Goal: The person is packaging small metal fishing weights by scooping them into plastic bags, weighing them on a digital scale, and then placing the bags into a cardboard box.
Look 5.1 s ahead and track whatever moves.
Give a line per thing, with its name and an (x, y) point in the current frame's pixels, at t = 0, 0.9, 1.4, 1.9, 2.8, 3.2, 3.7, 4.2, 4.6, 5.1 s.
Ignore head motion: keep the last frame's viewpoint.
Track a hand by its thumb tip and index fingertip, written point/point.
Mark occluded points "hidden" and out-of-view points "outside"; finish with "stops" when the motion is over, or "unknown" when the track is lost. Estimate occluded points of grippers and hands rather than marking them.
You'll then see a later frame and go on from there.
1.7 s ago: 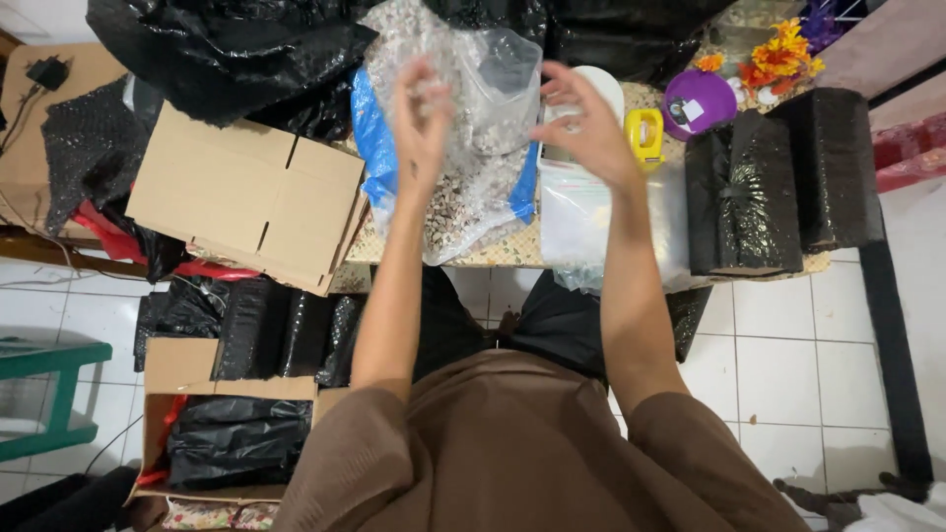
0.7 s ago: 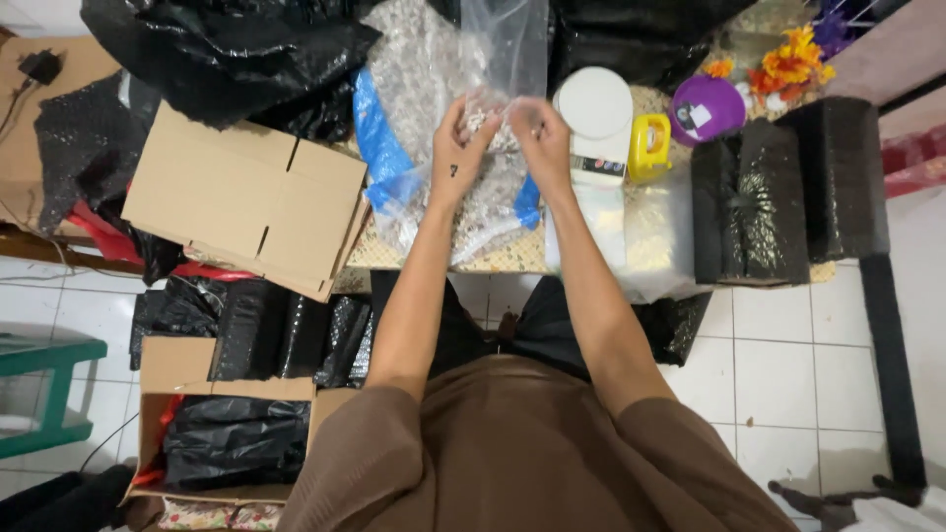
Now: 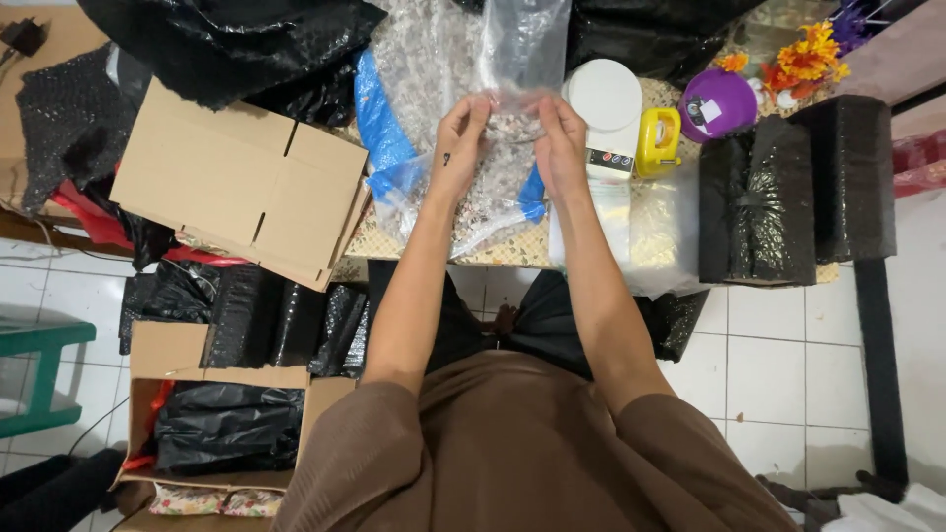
small clear bag of pellets: (517, 71) (500, 85) (518, 90) (551, 101) (520, 111) (516, 117) (522, 112) (517, 110) (515, 113) (516, 118)
left hand: (483, 99)/(498, 110) (496, 98)/(488, 113) (494, 107)/(501, 92) (518, 142)/(550, 81) (519, 119)/(515, 108) (514, 112)/(506, 112) (509, 129)/(504, 97) (514, 121)/(482, 67) (500, 120)/(488, 79) (500, 109)/(483, 74)
right hand: (543, 100)/(528, 112) (532, 100)/(551, 97) (549, 109)/(542, 86) (547, 139)/(569, 79) (544, 99)/(544, 95) (529, 111)/(523, 106) (542, 122)/(537, 103) (541, 119)/(549, 91) (533, 123)/(538, 103) (527, 120)/(535, 112)

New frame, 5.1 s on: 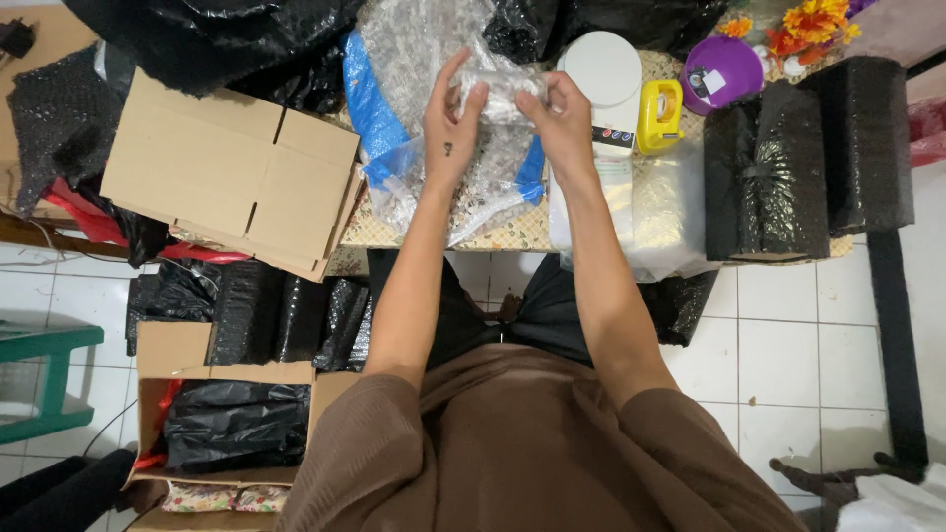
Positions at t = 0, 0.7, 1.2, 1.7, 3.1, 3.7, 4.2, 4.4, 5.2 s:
small clear bag of pellets: (503, 92) (495, 110) (488, 116) stops
black plastic bag: hidden hidden hidden hidden hidden hidden (289, 54) (278, 53) (459, 77)
black bubble wrap sheet: (207, 35) (207, 35) (207, 35) (207, 35) outside outside outside outside outside
left hand: (486, 84)/(467, 48) (485, 110)/(480, 102) (358, 119)/(367, 107) (239, 97)/(254, 58) outside outside (267, 69)/(282, 60) (242, 62)/(255, 49) (430, 122)/(456, 110)
right hand: (515, 95)/(523, 86) (510, 96)/(514, 83) (502, 80)/(495, 70) (329, 107)/(307, 103) outside outside outside (328, 53)/(316, 20) (520, 89)/(507, 73)

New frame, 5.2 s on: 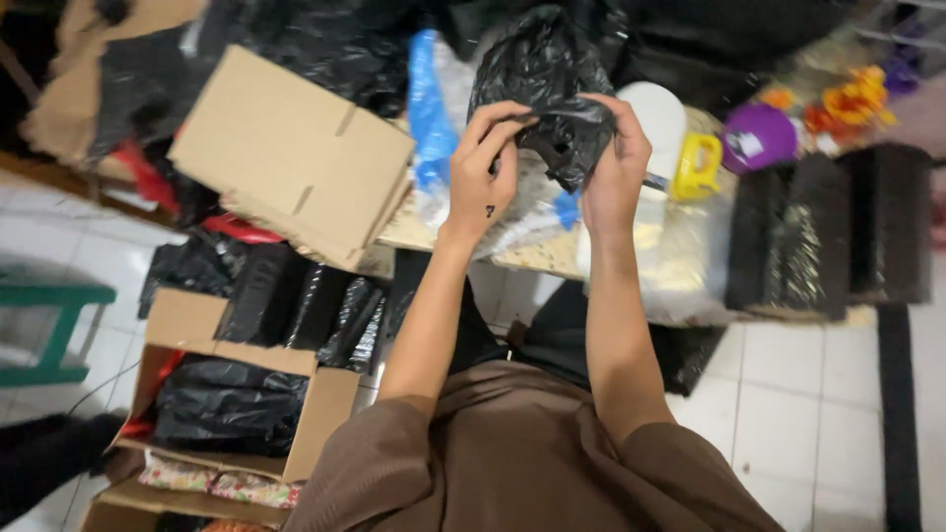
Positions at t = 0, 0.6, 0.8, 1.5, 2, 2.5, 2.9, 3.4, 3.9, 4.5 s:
small clear bag of pellets: (547, 140) (547, 140) (547, 140) (547, 140) (547, 140) (547, 140) (547, 140) (556, 136) (642, 134) (549, 138)
black plastic bag: (541, 96) (616, 143) (613, 148) (563, 156) (587, 168) (561, 167) (469, 100) (484, 109) (522, 119) (597, 141)
left hand: (507, 132)/(532, 125) (623, 171)/(630, 136) (594, 149)/(582, 157) (502, 121)/(507, 110) (564, 144)/(577, 155) (495, 153)/(513, 137) (410, 128)/(406, 95) (426, 126)/(424, 97) (471, 126)/(468, 83) (515, 141)/(548, 108)
right hand: (594, 115)/(584, 100) (636, 152)/(657, 131) (623, 157)/(635, 142) (623, 167)/(623, 160) (605, 154)/(606, 140) (616, 164)/(615, 142) (566, 141)/(567, 111) (534, 165)/(548, 147) (638, 126)/(656, 102) (564, 151)/(554, 126)

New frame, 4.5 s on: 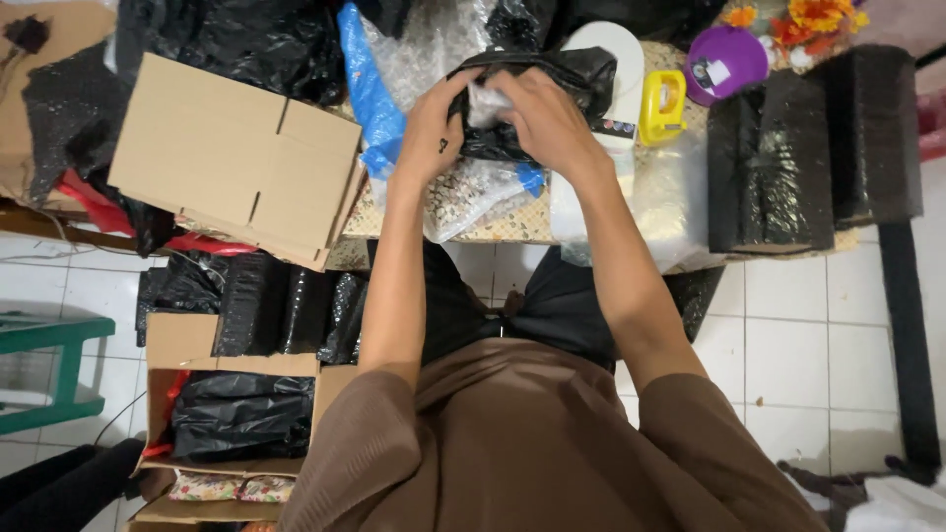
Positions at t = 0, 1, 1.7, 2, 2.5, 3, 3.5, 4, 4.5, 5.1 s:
small clear bag of pellets: (486, 102) (523, 113) hidden hidden hidden hidden hidden hidden hidden hidden
black plastic bag: (540, 96) (516, 97) (541, 84) (541, 78) (525, 91) (511, 125) (507, 110) (516, 127) (523, 95) (571, 74)
left hand: (455, 110)/(482, 68) (470, 90)/(471, 43) (516, 130)/(452, 65) (481, 105)/(498, 90) (463, 105)/(458, 41) (477, 87)/(449, 48) (400, 29)/outside (526, 73)/(547, 68) unknown
right hand: (507, 113)/(490, 88) (586, 75)/(596, 28) (564, 130)/(583, 81) (557, 91)/(563, 72) (538, 130)/(542, 117) (533, 122)/(541, 86) (545, 122)/(533, 125) (538, 135)/(533, 127) (573, 110)/(562, 113) (586, 100)/(598, 77)

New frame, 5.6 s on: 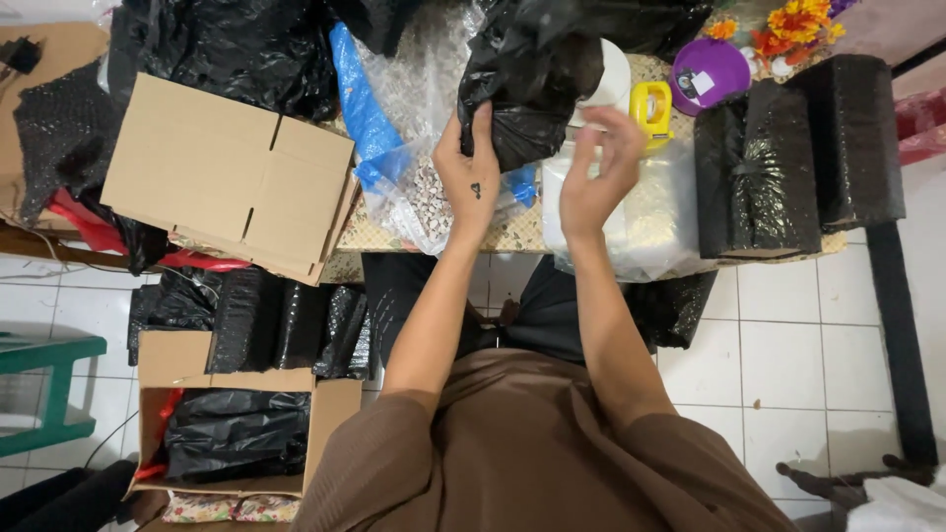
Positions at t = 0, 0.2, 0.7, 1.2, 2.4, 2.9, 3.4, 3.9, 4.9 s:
black plastic bag: (525, 89) (532, 83) (544, 119) (523, 99) (556, 127) (552, 128) (556, 141) (552, 141) (551, 105)
left hand: (484, 109)/(497, 106) (490, 111)/(493, 91) (521, 154)/(510, 88) (532, 70)/(556, 80) (549, 150)/(537, 99) (539, 130)/(531, 98) (545, 146)/(545, 97) (535, 142)/(540, 125) (541, 150)/(528, 115)
right hand: (586, 123)/(592, 112) (535, 133)/(553, 100) (533, 132)/(541, 106) (545, 132)/(537, 120) (565, 148)/(571, 97) (558, 153)/(573, 106) (574, 141)/(595, 106) (596, 131)/(587, 138) (555, 132)/(577, 119)

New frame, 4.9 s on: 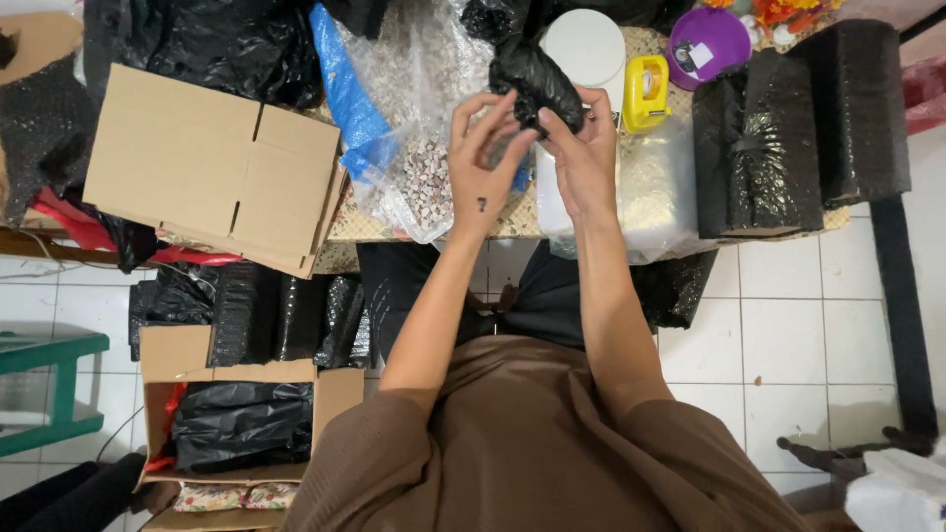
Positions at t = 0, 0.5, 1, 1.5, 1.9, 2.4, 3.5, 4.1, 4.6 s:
black plastic bag: (537, 86) (531, 85) (520, 101) (509, 102) (488, 98) (483, 99) (453, 124) stops
flattened cardboard box: (211, 168) (211, 168) (211, 168) (211, 168) (211, 168) (211, 168) (169, 188) (168, 189) (122, 109)
left hand: (527, 133)/(512, 97) (498, 113)/(495, 100) (483, 117)/(492, 102) (496, 120)/(476, 72) (475, 117)/(457, 90) (473, 119)/(466, 83) (232, 231)/(175, 223) (191, 244)/(126, 242) (256, 208)/(184, 222)
right hand: (542, 114)/(564, 99) (545, 120)/(556, 105) (530, 122)/(555, 96) (522, 115)/(547, 72) (506, 105)/(523, 84) (505, 111)/(504, 92) (274, 174)/(259, 147) (275, 175)/(254, 131) (310, 97)/(299, 95)

